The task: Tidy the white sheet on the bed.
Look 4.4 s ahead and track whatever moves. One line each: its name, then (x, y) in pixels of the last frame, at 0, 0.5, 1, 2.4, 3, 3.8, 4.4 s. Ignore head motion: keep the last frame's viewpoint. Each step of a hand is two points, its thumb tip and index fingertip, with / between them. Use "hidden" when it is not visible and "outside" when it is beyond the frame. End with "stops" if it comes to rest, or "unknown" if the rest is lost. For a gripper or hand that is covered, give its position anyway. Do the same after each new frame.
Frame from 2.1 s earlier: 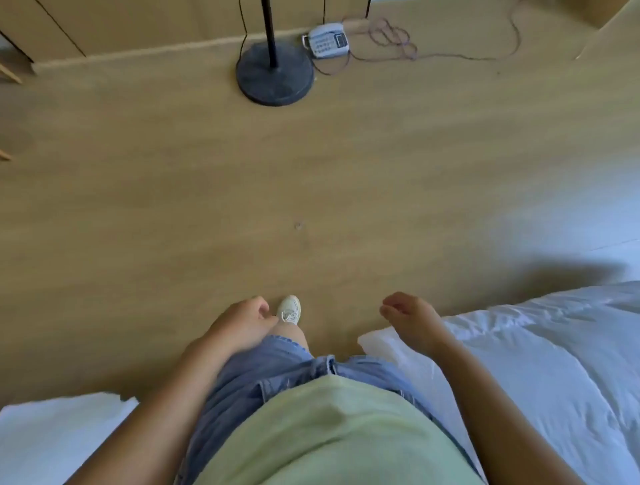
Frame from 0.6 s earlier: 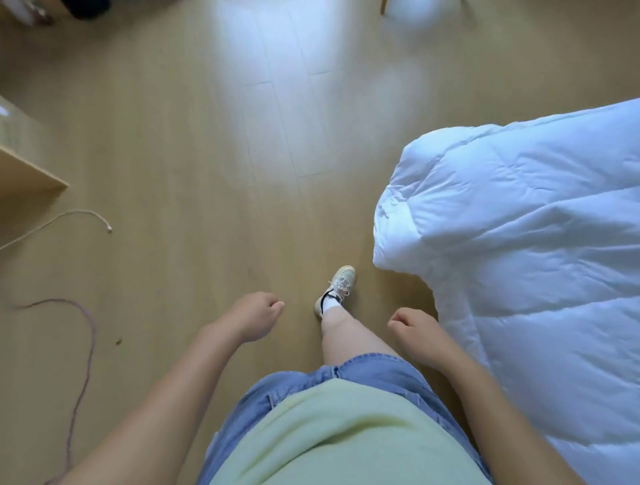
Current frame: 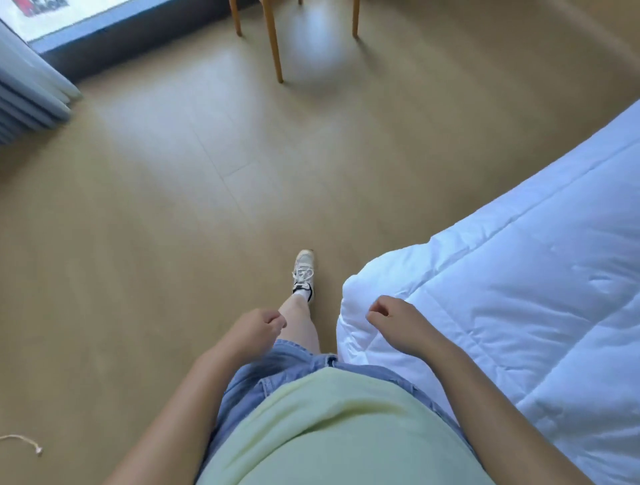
white quilted duvet: (540, 310) (540, 310) (540, 310) (540, 310) outside outside outside
left hand: (278, 317)/(286, 332) (408, 77)/(404, 91) outside outside outside outside outside
right hand: (372, 312)/(376, 323) (482, 118)/(475, 124) outside outside outside outside outside

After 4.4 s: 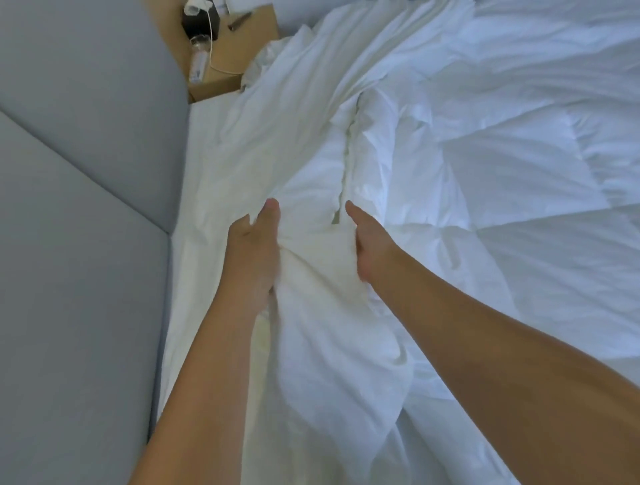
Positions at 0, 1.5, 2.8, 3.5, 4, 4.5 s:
white sheet: (295, 200) (324, 132) (317, 207) (303, 237) (296, 239) (299, 278)
left hand: (273, 196)/(283, 205) (333, 142)/(339, 151) (427, 204)/(428, 214) (386, 235)/(389, 243) (371, 264)/(331, 248) (384, 338)/(373, 342)
right hand: (340, 206)/(323, 225) (350, 156)/(353, 149) (395, 247)/(379, 243) (395, 261)/(386, 265) (388, 237)/(379, 246) (395, 325)/(401, 301)

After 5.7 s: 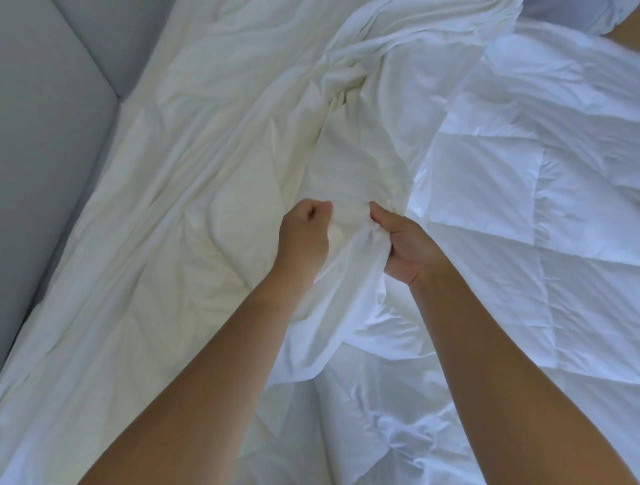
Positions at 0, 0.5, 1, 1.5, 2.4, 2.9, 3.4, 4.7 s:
white sheet: (265, 190) (268, 183) (283, 230) (285, 228) (307, 241) (337, 228) (312, 226) (321, 231)
left hand: (325, 201)/(333, 215) (378, 218)/(387, 227) (335, 231)/(339, 260) (372, 204)/(384, 201) (383, 234)/(338, 237) (424, 237)/(416, 263) (371, 249)/(340, 276) (373, 253)/(358, 285)
right hand: (363, 206)/(345, 206) (369, 214)/(353, 250) (345, 240)/(331, 254) (359, 253)/(342, 246) (439, 247)/(393, 244) (445, 248)/(391, 262) (394, 256)/(369, 260) (381, 254)/(363, 263)

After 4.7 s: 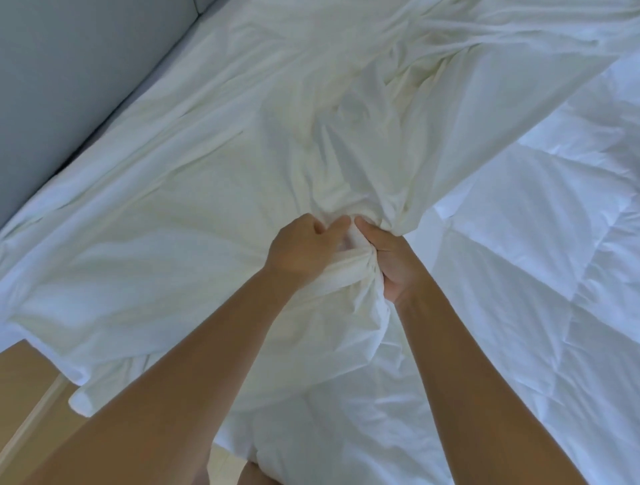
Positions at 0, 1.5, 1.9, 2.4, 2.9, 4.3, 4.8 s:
white sheet: (300, 170) (310, 98) (340, 113) (344, 132) (323, 137) (271, 149) (281, 168)
left hand: (346, 213)/(324, 246) (355, 124)/(330, 140) (393, 137)/(393, 164) (356, 200)/(352, 216) (364, 181)/(327, 203) (363, 130)/(358, 146) (326, 254)/(331, 227)
right hand: (352, 217)/(333, 221) (360, 232)/(344, 223) (362, 209)/(343, 200) (349, 213)/(335, 209) (364, 217)/(345, 204) (356, 247)/(331, 228) (348, 224)/(326, 221)

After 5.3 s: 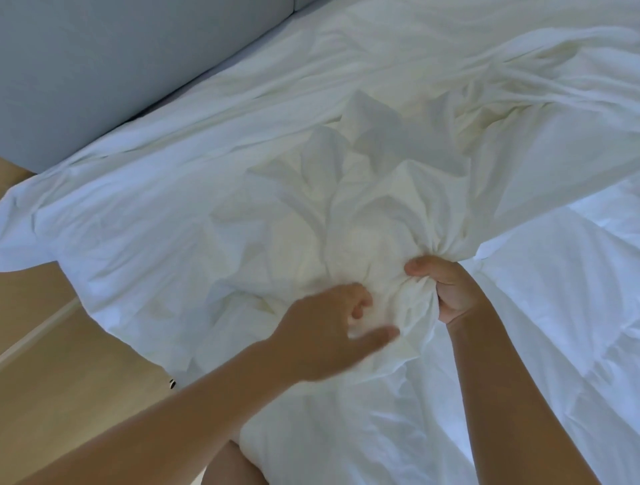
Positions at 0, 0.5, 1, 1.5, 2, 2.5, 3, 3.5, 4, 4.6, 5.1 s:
white sheet: (340, 185) (337, 170) (343, 176) (351, 179) (377, 163) (392, 152) (405, 137) (390, 145) (420, 124) (387, 111) (376, 124)
left hand: (399, 325)/(378, 301) (388, 190)/(393, 198) (381, 205)/(384, 209) (366, 241)/(356, 259) (365, 216)/(369, 229) (387, 224)/(383, 228) (442, 206)/(436, 215) (355, 231)/(344, 238) (428, 163)/(419, 180) (419, 147)/(406, 157) (441, 153)/(430, 169)
right hand: (403, 272)/(380, 249) (413, 276)/(390, 238) (399, 218)/(376, 208) (393, 219)/(375, 214) (386, 256)/(374, 236) (405, 224)/(380, 213) (401, 211)/(376, 195) (384, 222)/(371, 213) (401, 234)/(382, 212) (398, 203)/(382, 195) (398, 211)/(376, 203)

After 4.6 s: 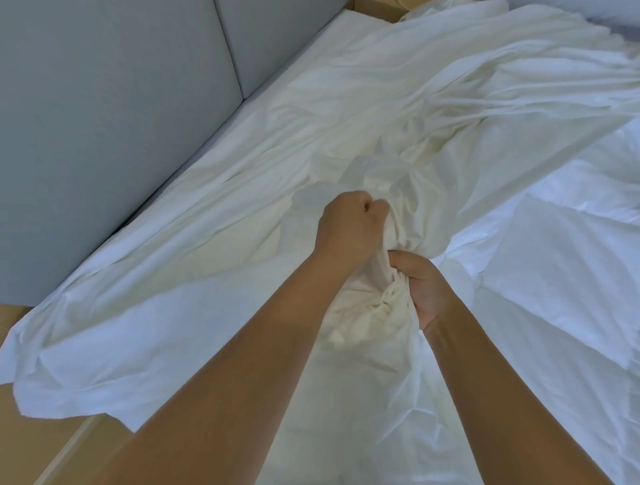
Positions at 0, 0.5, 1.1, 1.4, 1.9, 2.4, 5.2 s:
white sheet: (335, 180) (328, 193) (326, 212) (313, 190) (305, 193) (301, 212) (277, 256)
left hand: (374, 201)/(363, 218) (397, 200)/(390, 220) (360, 277)/(348, 283) (406, 200)/(404, 209) (379, 204)/(374, 216) (369, 224)/(379, 223) (336, 254)/(340, 300)
right hand: (370, 259)/(354, 253) (370, 270)/(350, 263) (358, 275)/(347, 278) (348, 263)/(342, 249) (367, 264)/(352, 240) (357, 248)/(341, 248) (358, 287)/(335, 276)

